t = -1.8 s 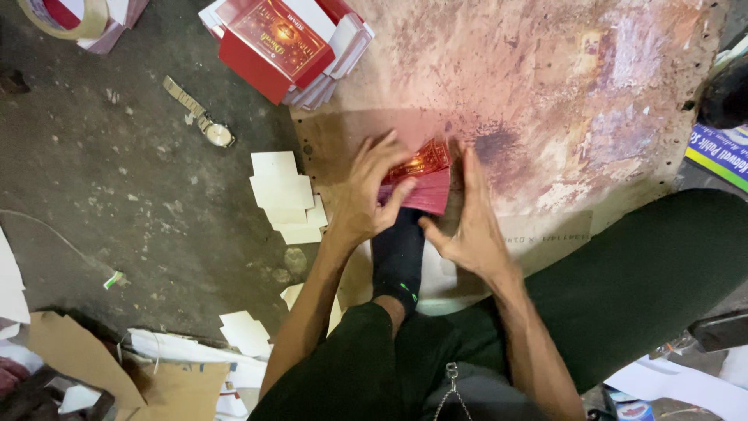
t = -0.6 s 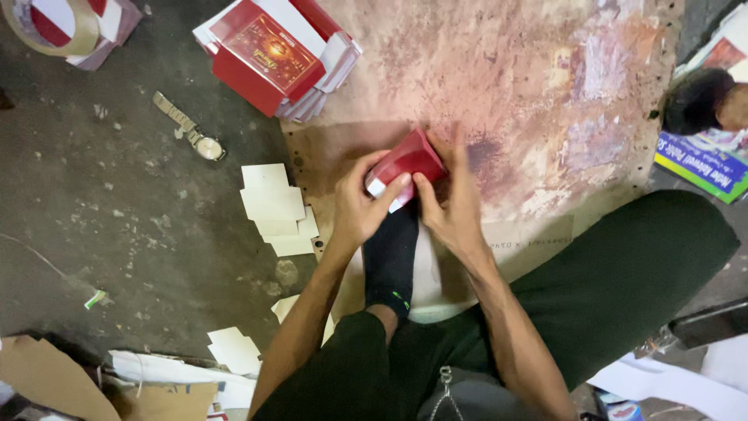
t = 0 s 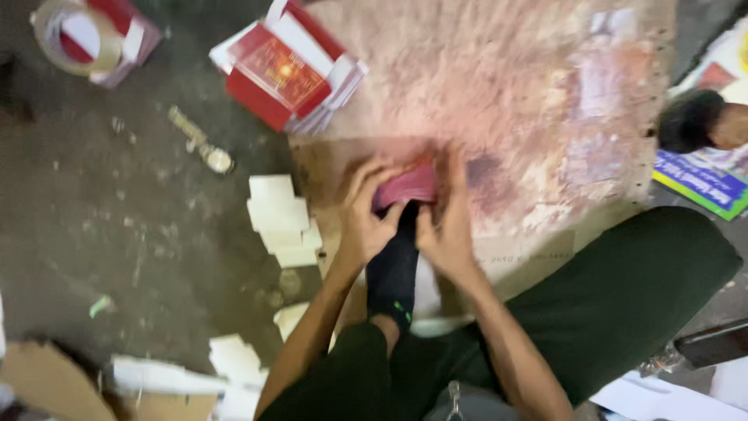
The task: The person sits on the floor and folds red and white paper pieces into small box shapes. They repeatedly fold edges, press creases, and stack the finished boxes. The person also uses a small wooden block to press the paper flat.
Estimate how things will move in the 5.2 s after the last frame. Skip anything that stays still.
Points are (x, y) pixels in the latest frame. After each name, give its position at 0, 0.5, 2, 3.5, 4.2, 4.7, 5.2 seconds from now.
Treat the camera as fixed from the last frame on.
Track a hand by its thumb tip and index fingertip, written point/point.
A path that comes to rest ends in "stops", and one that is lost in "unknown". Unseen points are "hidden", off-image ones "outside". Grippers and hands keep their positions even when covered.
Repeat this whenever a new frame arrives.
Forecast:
bundle of folded red paper boxes: (406, 185) (416, 175) outside hidden hidden hidden hidden
left hand: (402, 190)/(396, 156) (408, 182)/(397, 159) (479, 218)/(489, 211) (467, 220)/(474, 211) (464, 207)/(471, 202) (466, 211)/(473, 206) (468, 216)/(477, 213)
right hand: (424, 202)/(445, 140) (430, 180)/(462, 132) outside (600, 378)/(604, 386) (588, 341)/(682, 357) outside/(600, 414) outside/(532, 420)

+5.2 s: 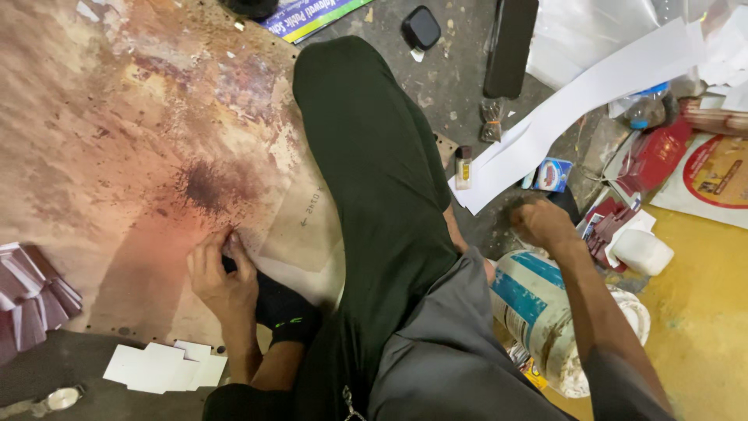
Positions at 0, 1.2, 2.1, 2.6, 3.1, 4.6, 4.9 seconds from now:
small clear plastic bag: (522, 237) (497, 213) hidden hidden hidden (502, 208) (502, 208)
left hand: (233, 234)/(228, 228) (255, 244)/(253, 232) (239, 263)/(235, 250) (235, 320)/(211, 312) (255, 335)/(209, 343) (250, 282)/(210, 281) (246, 278)/(208, 274)
right hand: (517, 225)/(517, 220) (536, 186)/(531, 180) (472, 207)/(474, 200) outside (289, 332)/(291, 319) (585, 175)/(536, 177) (548, 219)/(519, 210)

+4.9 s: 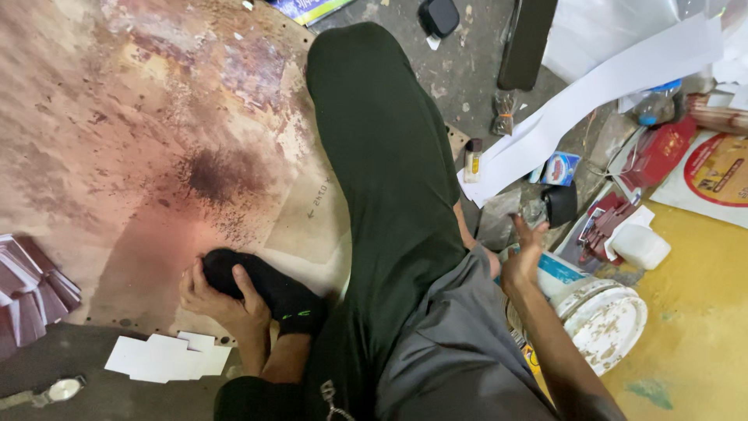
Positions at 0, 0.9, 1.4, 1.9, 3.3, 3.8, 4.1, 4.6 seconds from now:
small stack of red and white box blanks: outside outside outside outside outside (106, 315) (129, 237) (159, 238)
left hand: (239, 268)/(199, 262) (222, 315)/(192, 301) outside outside outside (119, 323)/(73, 319) (167, 242)/(120, 239) (178, 244)/(142, 231)
right hand: (546, 229)/(517, 217) (503, 211)/(521, 202) (343, 214)/(332, 177) outside outside (137, 276)/(98, 245) (185, 228)/(112, 191) (187, 224)/(130, 183)

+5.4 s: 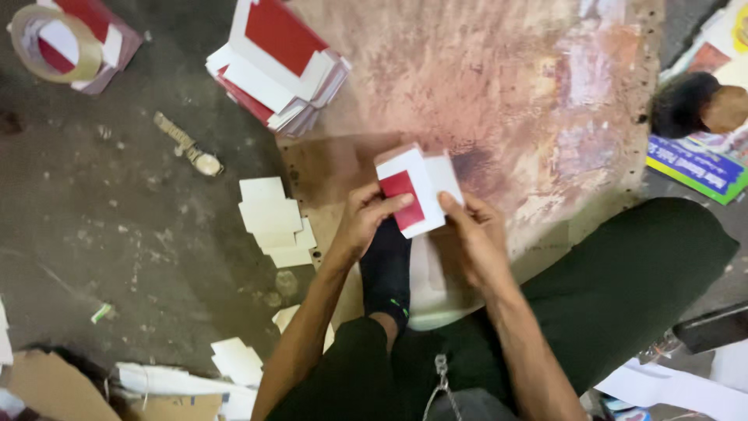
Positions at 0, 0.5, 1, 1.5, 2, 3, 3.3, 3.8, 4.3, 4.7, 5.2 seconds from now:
small stack of red and white box blanks: (418, 189) (385, 194) (436, 165) (479, 180) (509, 154) (510, 155) (488, 154) (480, 155) (504, 139) (502, 160) (511, 156)
round dark wooden pressing block: (699, 106) (699, 106) (699, 106) (699, 106) (699, 106) (699, 106) (699, 106) (699, 106) (699, 106) (699, 106) (712, 94)
left hand: (406, 198)/(411, 184) (406, 196)/(408, 182) (422, 192)/(413, 175) (441, 198)/(435, 176) (470, 185)/(465, 162) (469, 194)/(460, 154) (455, 209)/(479, 186) (452, 210)/(475, 189) (466, 195)/(501, 161) (463, 196)/(502, 159) (485, 195)/(484, 174)
right hand: (430, 205)/(430, 194) (430, 186)/(433, 178) (444, 186)/(449, 184) (470, 190)/(477, 186) (485, 183)/(522, 175) (490, 180)/(541, 156) (497, 172)/(540, 143) (487, 174)/(531, 138) (505, 173)/(551, 146) (490, 181)/(538, 145) (699, 107)/outside

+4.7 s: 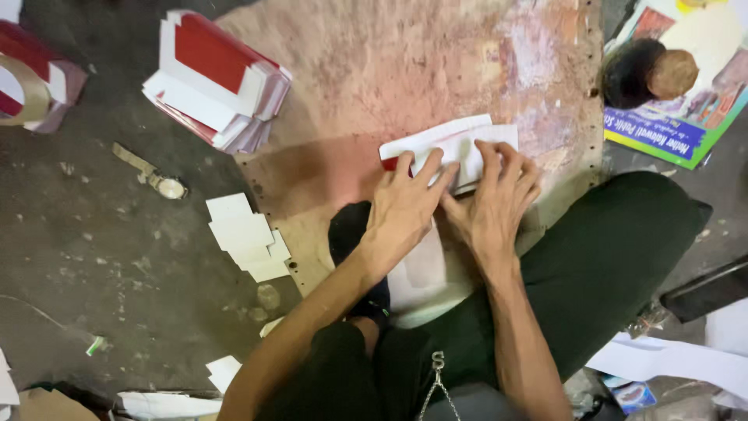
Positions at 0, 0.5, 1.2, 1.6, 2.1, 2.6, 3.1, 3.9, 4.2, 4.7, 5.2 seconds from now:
small stack of red and white box blanks: (451, 152) (448, 148) (450, 146) (446, 148) (440, 145) (425, 138) (448, 141) (446, 146) (442, 146) (440, 145) (448, 150)
round dark wooden pressing block: (649, 74) (663, 46) (685, 90) (536, 169) (461, 164) (507, 129) (491, 168) (467, 177) (480, 170) (523, 136) (511, 169)
left hand: (426, 192)/(457, 149) (447, 188)/(442, 166) (443, 186)/(441, 157) (434, 190)/(412, 123) (433, 191)/(414, 127) (410, 190)/(451, 162) (431, 191)/(414, 125) (437, 185)/(416, 114) (419, 181)/(429, 128) (418, 190)/(456, 168) (414, 189)/(450, 163)
right hand: (455, 170)/(495, 127) (653, 62)/(705, 27) (680, 84)/(723, 57) (490, 169)/(519, 135) (460, 175)/(478, 145) (499, 157)/(517, 129) (469, 186)/(496, 152) (455, 160)/(474, 126) (470, 161)/(490, 128) (511, 160)/(533, 131) (489, 164)/(514, 134)

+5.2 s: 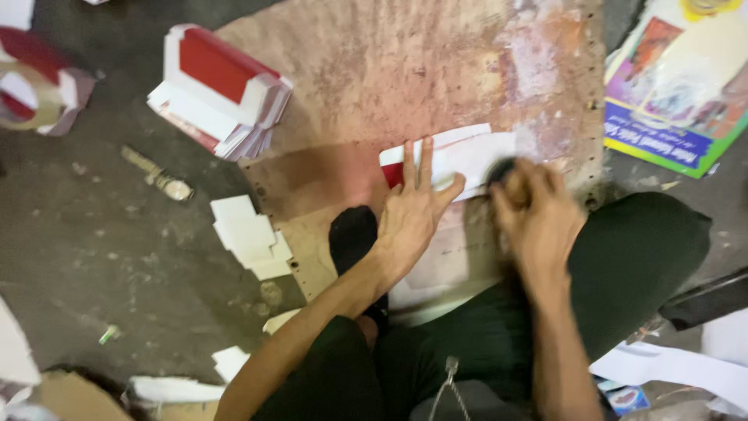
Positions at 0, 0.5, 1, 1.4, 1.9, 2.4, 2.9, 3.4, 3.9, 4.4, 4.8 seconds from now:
small stack of red and white box blanks: (450, 163) (432, 161) (452, 165) (445, 157) (465, 166) (461, 166) (461, 165) (466, 172) (480, 160) (457, 188) (423, 235)
round dark wooden pressing block: (512, 182) (502, 168) (465, 181) (490, 181) (635, 104) stops
single folded red and white paper box: hidden hidden hidden hidden (446, 172) (449, 170) (435, 171) (275, 239) stops
left hand: (417, 199)/(452, 175) (418, 199)/(453, 172) (429, 199)/(417, 127) (433, 196)/(425, 144) (428, 186)/(433, 165) (426, 181)/(445, 143) (414, 185)/(419, 163) (396, 204)/(390, 168) (461, 180)/(474, 93) (433, 194)/(400, 153) (393, 258)/(392, 232)
right hand: (490, 177)/(514, 149) (495, 175)/(532, 151) (453, 178)/(482, 150) (487, 181)/(521, 164) (479, 201)/(471, 163) (442, 248)/(462, 195) (453, 200)/(497, 134) (456, 209)/(484, 147) (496, 194)/(527, 180) (474, 212)/(495, 189) (429, 246)/(437, 235)

